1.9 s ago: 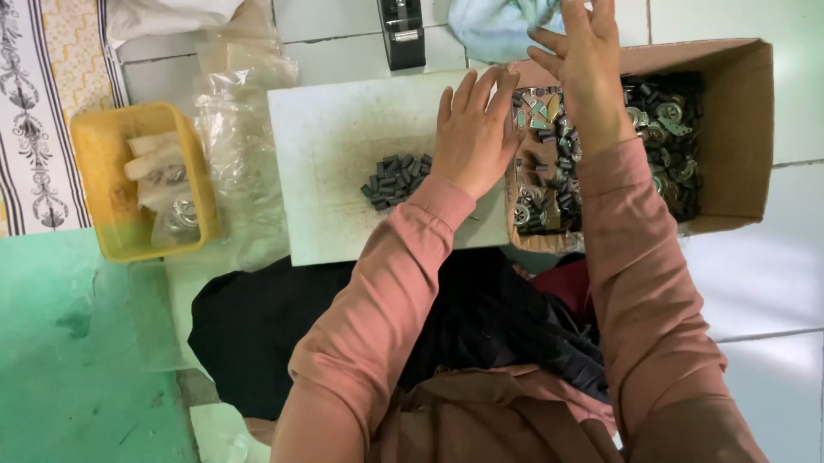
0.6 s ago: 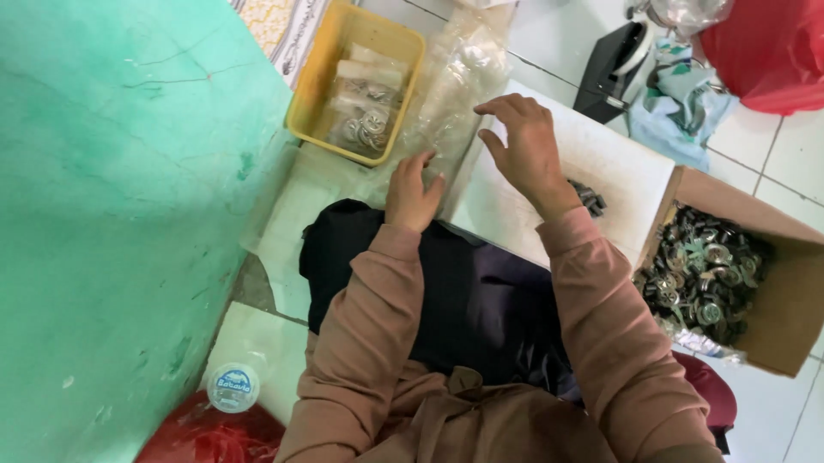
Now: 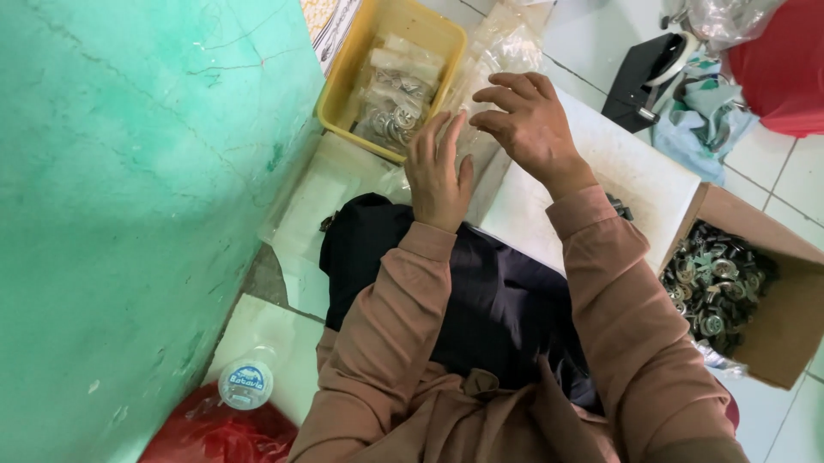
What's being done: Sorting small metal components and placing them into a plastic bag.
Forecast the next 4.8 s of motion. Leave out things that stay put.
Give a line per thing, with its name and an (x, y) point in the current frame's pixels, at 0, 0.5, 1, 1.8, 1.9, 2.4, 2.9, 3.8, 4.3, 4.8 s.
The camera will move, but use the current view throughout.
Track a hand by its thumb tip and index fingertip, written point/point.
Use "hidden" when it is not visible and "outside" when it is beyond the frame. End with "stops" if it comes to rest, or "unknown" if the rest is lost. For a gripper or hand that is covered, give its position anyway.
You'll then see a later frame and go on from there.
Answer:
clear plastic bag: (469, 144) (554, 185) (543, 232) (622, 256) (610, 249) (642, 253) (661, 266) (666, 277) (678, 295) (660, 324)
bunch of small black cylinders: hidden hidden hidden hidden hidden (618, 223) (629, 246) (702, 270) (742, 308) hidden
left hand: (465, 156)/(462, 115) (493, 201)/(495, 190) (554, 238)/(545, 240) (631, 303)/(661, 280) (607, 280)/(616, 268) (628, 282)/(639, 278) (647, 287)/(653, 286) (649, 298)/(663, 306) (666, 309)/(694, 324) (679, 303)/(682, 305)
right hand: (478, 117)/(477, 123) (625, 143)/(627, 146) (547, 280)/(576, 250) (628, 241)/(622, 238) (626, 241)/(625, 238) (600, 243)/(622, 218) (615, 249)/(630, 237) (676, 264)/(692, 258) (751, 316)/(740, 299) (599, 241)/(626, 202)

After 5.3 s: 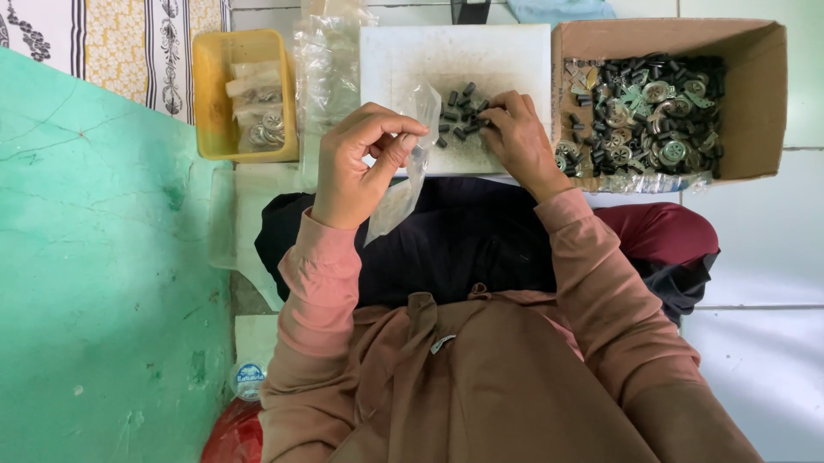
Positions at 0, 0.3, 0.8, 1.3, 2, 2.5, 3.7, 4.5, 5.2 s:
clear plastic bag: (408, 165) (418, 164) (437, 158) (418, 169) (414, 170) (446, 161) (439, 176) (416, 159) (378, 151)
bunch of small black cylinders: (484, 118) (505, 127) (520, 98) (439, 132) hidden hidden hidden hidden hidden
bunch of small black cylinders: hidden hidden hidden hidden (478, 122) (497, 121) (467, 133) (436, 157) hidden
left hand: (412, 132)/(423, 131) (423, 137)/(434, 139) (442, 148)/(462, 153) (418, 142)/(440, 151) (422, 138)/(433, 141) (456, 142)/(471, 146) (454, 150)/(474, 158) (412, 152)/(415, 122) (390, 123)/(394, 128)
right hand: (484, 129)/(483, 118) (497, 133)/(499, 122) (504, 106)/(502, 93) (473, 75)/(457, 66) (478, 131)/(471, 112) (498, 128)/(487, 111) (469, 135)/(462, 127) (439, 130)/(442, 129) (466, 100)/(469, 74)

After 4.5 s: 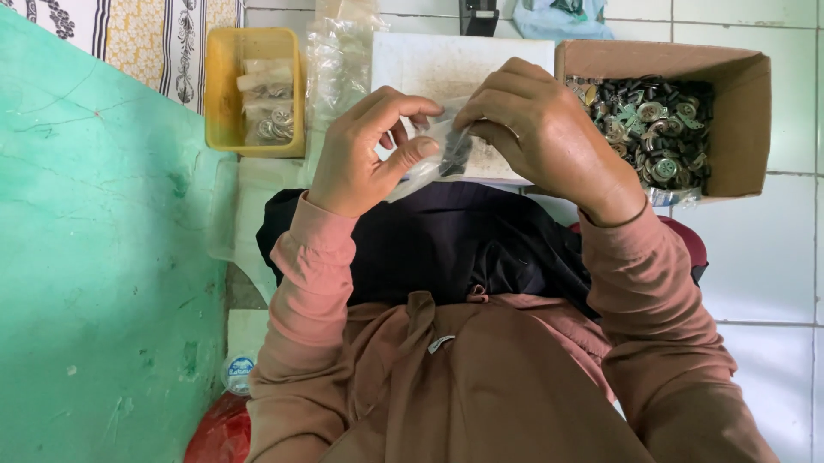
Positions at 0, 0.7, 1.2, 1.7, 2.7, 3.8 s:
clear plastic bag: (435, 152) (400, 141) (445, 101) (453, 92) (448, 115) (462, 110)
left hand: (435, 143)/(437, 116) (413, 115)/(418, 120) (441, 79)/(439, 81) (456, 81)/(463, 85) (442, 103)/(450, 105) (457, 102)/(465, 103)
right hand: (459, 125)/(462, 124) (479, 103)/(484, 78) (484, 134)/(477, 128) (497, 141)/(485, 131) (473, 68)/(458, 55) (510, 134)/(503, 124)

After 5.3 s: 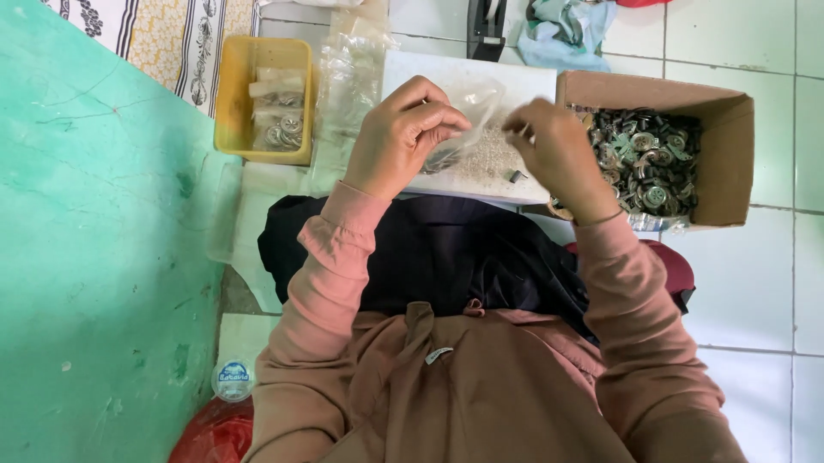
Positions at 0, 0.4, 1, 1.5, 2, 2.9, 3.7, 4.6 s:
clear plastic bag: (463, 129) (472, 126) (469, 150) (494, 152) (485, 132) (480, 135) stops
small black cylinder: (515, 176) (521, 145) hidden hidden hidden hidden hidden hidden
left hand: (459, 128)/(466, 126) (461, 131)/(468, 131) (467, 144)/(464, 139) (478, 202)/(484, 184) (472, 173)/(451, 131) (487, 164)/(483, 138) (482, 149)/(478, 112) (480, 153)/(473, 110)
right hand: (504, 136)/(505, 130) (517, 149)/(518, 141) (470, 159)/(476, 117) (543, 84)/(522, 93) (531, 87)/(545, 64) (520, 83)/(529, 59) (492, 71)/(499, 78) (499, 36)/(500, 66)

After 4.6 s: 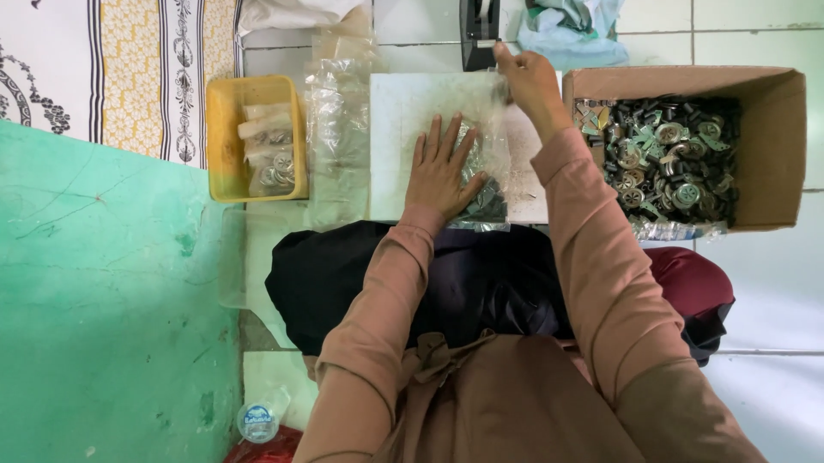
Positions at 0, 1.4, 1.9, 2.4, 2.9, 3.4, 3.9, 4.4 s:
clear plastic bag: (479, 154) (486, 140) (550, 206) (548, 344) (529, 339) (573, 288) (493, 194) (480, 146)
left hand: (487, 173)/(475, 127) (478, 131)/(465, 135) (529, 177)/(521, 69) (574, 328)/(529, 324) (547, 293)/(497, 341) (573, 358)/(567, 226) (497, 216)/(496, 178) (488, 174)/(494, 140)
right hand: (496, 45)/(501, 75) (506, 153)/(528, 132) (592, 177)/(655, 126) (655, 319)/(640, 302) (597, 390)/(622, 320) (622, 261)/(720, 176) (525, 127)/(519, 86) (500, 67)/(500, 32)

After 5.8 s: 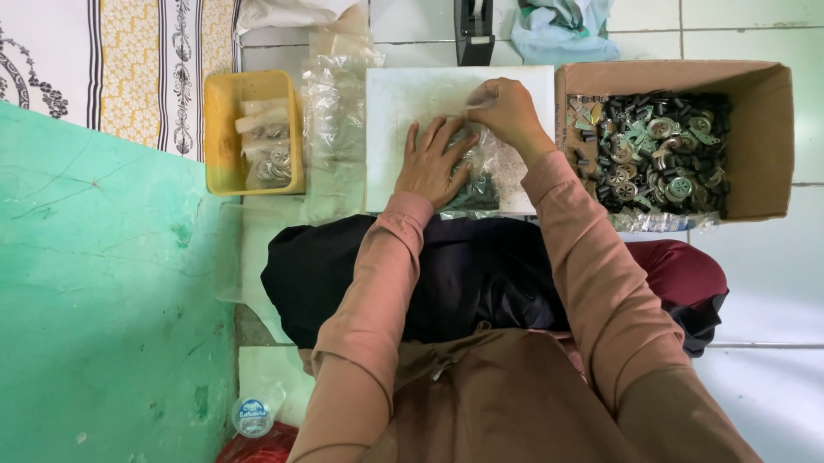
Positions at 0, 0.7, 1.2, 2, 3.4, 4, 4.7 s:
clear plastic bag: (474, 161) (468, 166) (470, 174) (472, 184) (474, 160) (473, 158) (474, 166)
left hand: (469, 164)/(475, 136) (451, 146)/(454, 146) (438, 144)/(447, 150) (454, 160)/(453, 163) (461, 175)/(467, 154) stops
right hand: (467, 113)/(469, 106) (484, 130)/(485, 115) (484, 141)/(481, 135) (488, 159)/(489, 155) (511, 97)/(507, 82) (486, 19)/(486, 23) (484, 66)/(516, 36)

